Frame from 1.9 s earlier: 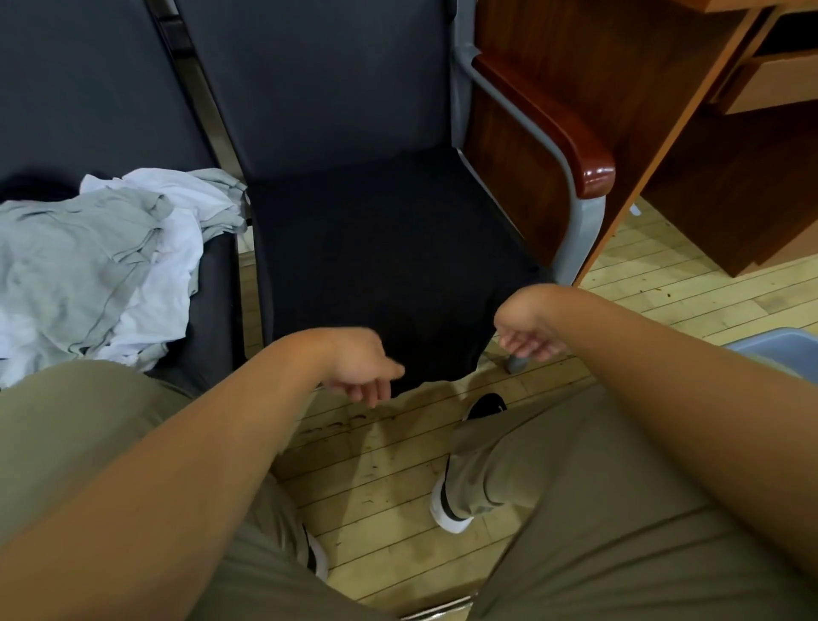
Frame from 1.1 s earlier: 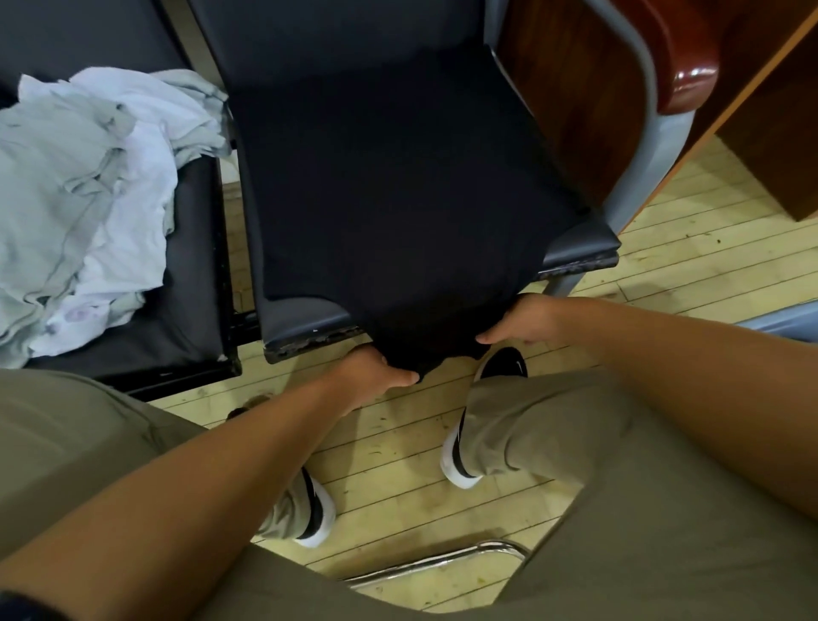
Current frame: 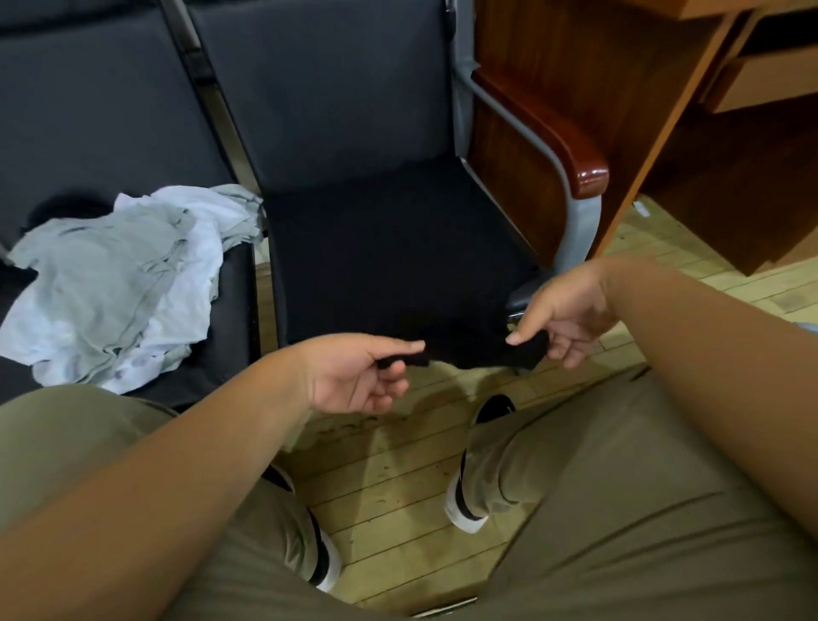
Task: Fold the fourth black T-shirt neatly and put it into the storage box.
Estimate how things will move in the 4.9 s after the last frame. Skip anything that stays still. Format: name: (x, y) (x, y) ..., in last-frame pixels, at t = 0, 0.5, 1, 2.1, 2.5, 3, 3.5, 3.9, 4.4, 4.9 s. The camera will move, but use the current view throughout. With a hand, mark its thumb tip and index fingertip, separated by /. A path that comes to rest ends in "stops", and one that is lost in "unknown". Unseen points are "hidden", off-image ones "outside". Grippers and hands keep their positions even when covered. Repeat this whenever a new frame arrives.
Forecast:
black sleeveless T-shirt: (403, 269) (411, 231) (375, 190) (369, 165) (369, 165) (369, 165) (369, 165) (369, 165) (299, 210) (307, 190)
left hand: (427, 349)/(422, 361) (347, 167)/(351, 173) (329, 144)/(335, 147) (418, 239)/(406, 220) (423, 246)/(410, 222) (403, 240)/(387, 218) (317, 283)/(297, 274) (296, 262)/(285, 261) (304, 281)/(281, 295) (302, 282)/(294, 294)
right hand: (513, 351)/(518, 357) (464, 143)/(472, 161) (424, 125)/(420, 129) (452, 200)/(458, 204) (463, 219)/(472, 214) (461, 207)/(476, 178) (372, 242)/(380, 242) (372, 256)/(379, 246) (323, 216)/(332, 228) (262, 220)/(282, 199)

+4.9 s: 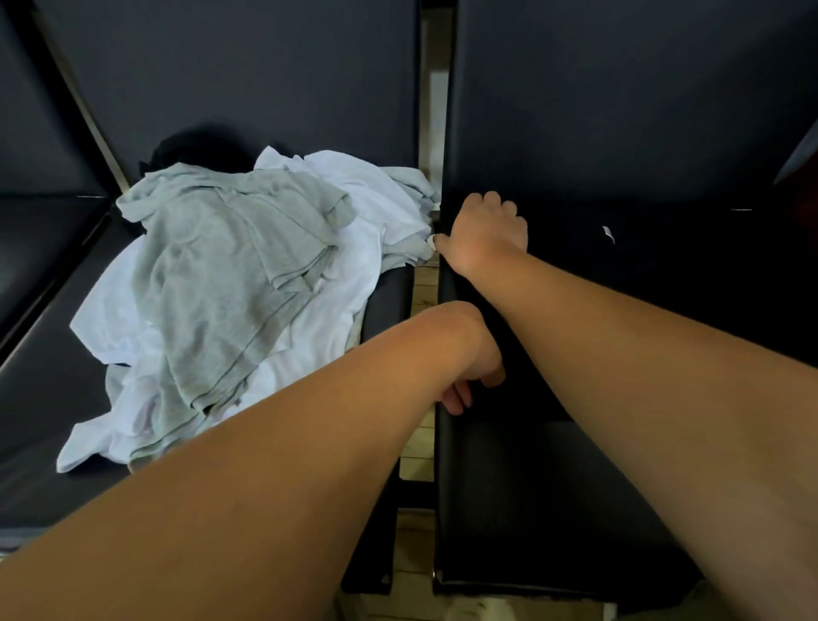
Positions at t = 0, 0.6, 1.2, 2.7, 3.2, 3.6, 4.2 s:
black sleeveless T-shirt: (613, 275) (580, 327) (718, 325) (629, 326) (635, 323) (664, 304) (586, 314)
left hand: (485, 373)/(467, 385) (466, 381)/(463, 367) (662, 396)/(653, 365) (652, 490)/(667, 427) (652, 451)/(727, 460) (693, 460)/(673, 449) (483, 355)/(475, 341)
right hand: (438, 235)/(473, 210) (493, 172)/(504, 179) (604, 168)/(597, 160) (687, 283)/(710, 260) (712, 273)/(714, 263) (711, 215)/(719, 203) (602, 188)/(595, 160)

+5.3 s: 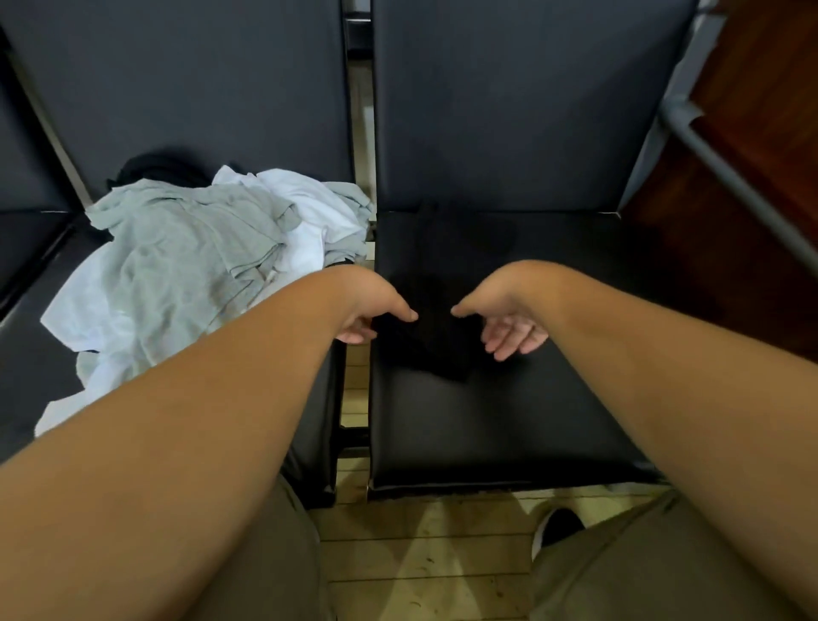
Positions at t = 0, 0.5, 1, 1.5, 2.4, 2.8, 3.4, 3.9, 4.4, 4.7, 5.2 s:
black sleeveless T-shirt: (441, 288) (462, 318) (466, 311) (456, 302) (449, 313) (490, 278) (734, 297) outside outside outside outside
left hand: (415, 326)/(393, 318) (440, 371)/(432, 368) (417, 276)/(438, 272) (433, 258)/(419, 252) (443, 296)/(426, 289) (497, 268)/(489, 245) outside outside outside outside outside
right hand: (456, 310)/(488, 343) (500, 374)/(501, 384) (563, 304)/(540, 288) (505, 279)/(513, 289) (474, 289)/(486, 291) (548, 272)/(551, 255) outside outside outside outside outside

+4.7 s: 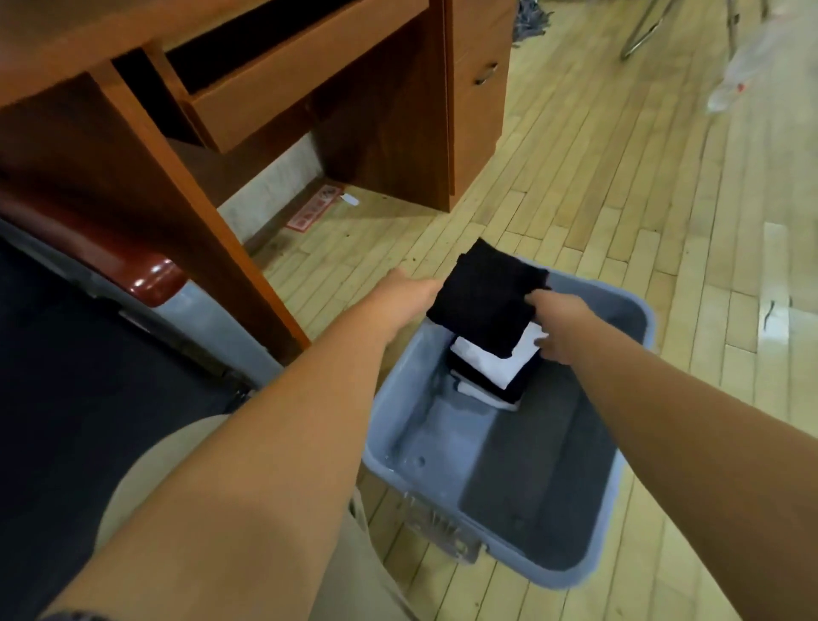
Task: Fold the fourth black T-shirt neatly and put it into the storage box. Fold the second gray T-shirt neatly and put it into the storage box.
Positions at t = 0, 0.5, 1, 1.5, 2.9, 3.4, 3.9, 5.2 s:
black sleeveless T-shirt: (488, 297) (476, 354) (476, 354) hidden hidden hidden hidden hidden
left hand: (447, 279)/(409, 275) (440, 316)/(428, 321) (343, 319)/(346, 321) outside outside outside outside outside
right hand: (524, 298)/(529, 303) (503, 324)/(502, 321) (399, 307)/(395, 307) outside outside outside outside outside

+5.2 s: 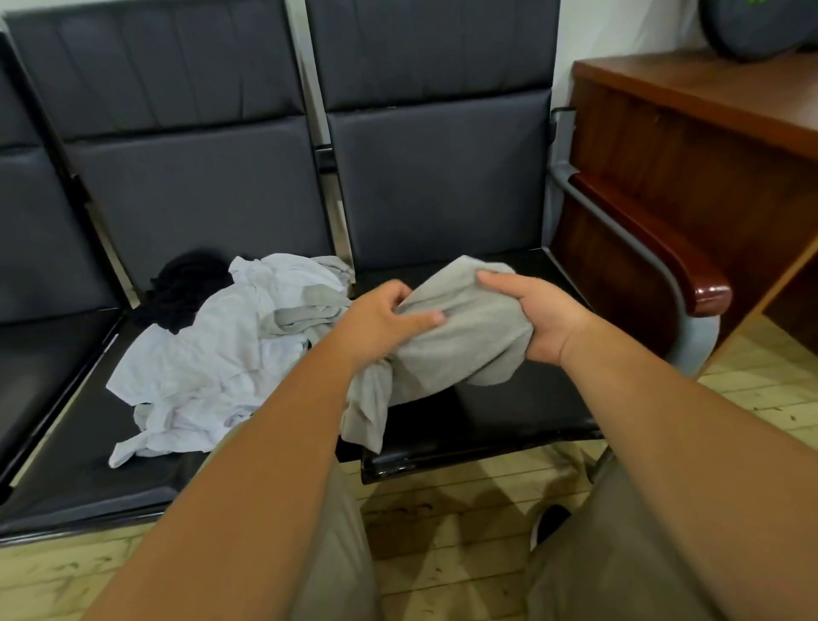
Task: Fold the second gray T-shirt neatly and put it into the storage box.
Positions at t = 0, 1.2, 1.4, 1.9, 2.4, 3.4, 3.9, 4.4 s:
gray sleeveless T-shirt: (447, 339) (417, 233) (448, 192) (495, 233) (482, 351) (484, 384) (488, 378) (481, 363)
left hand: (444, 312)/(417, 317) (218, 73)/(252, 146) outside outside (353, 223)/(347, 231) (368, 274)/(369, 295) (477, 334)/(465, 321) (545, 375)/(522, 348)
right hand: (475, 280)/(465, 295) (694, 142)/(693, 113) outside outside (632, 158)/(619, 146) (549, 267)/(550, 248) (559, 289)/(554, 288) (626, 401)/(638, 401)

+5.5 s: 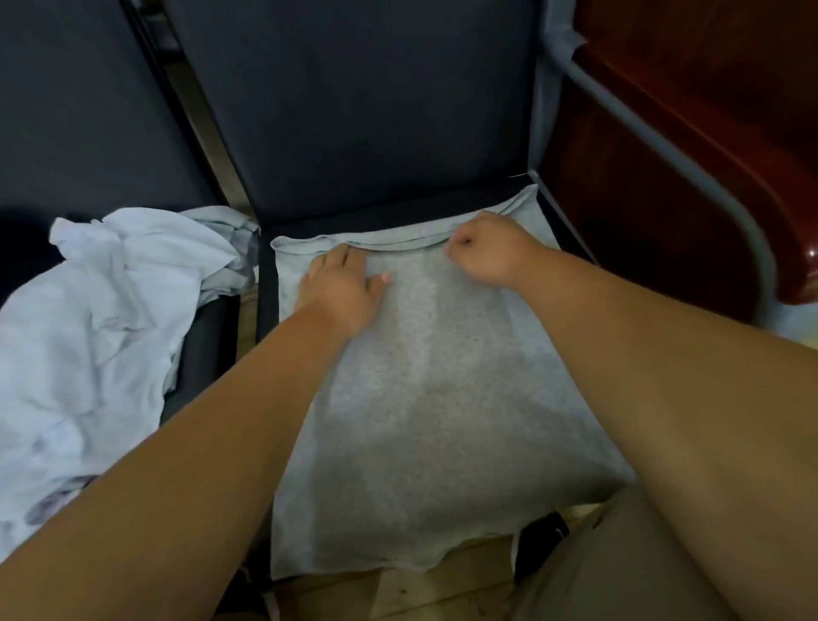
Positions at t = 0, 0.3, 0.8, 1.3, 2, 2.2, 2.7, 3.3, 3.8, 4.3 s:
gray sleeveless T-shirt: (428, 384) (423, 373) (424, 375) (430, 370) (430, 370) (430, 370) (442, 368) (448, 422) (440, 379) (451, 336)
left hand: (384, 272)/(357, 250) (376, 249)/(348, 228) (345, 273)/(305, 243) (332, 445)/(293, 361) outside outside (436, 570)/(422, 503) (450, 615)/(434, 604) (427, 524)/(446, 559) (363, 283)/(357, 268)
right hand: (454, 246)/(458, 266) (431, 237)/(446, 211) (430, 236)/(462, 213) (425, 347)/(446, 295) (560, 499)/(561, 527) (565, 557)/(575, 581) (514, 541)/(544, 486) outside/(552, 595) (584, 470)/(582, 484) (514, 221)/(511, 225)

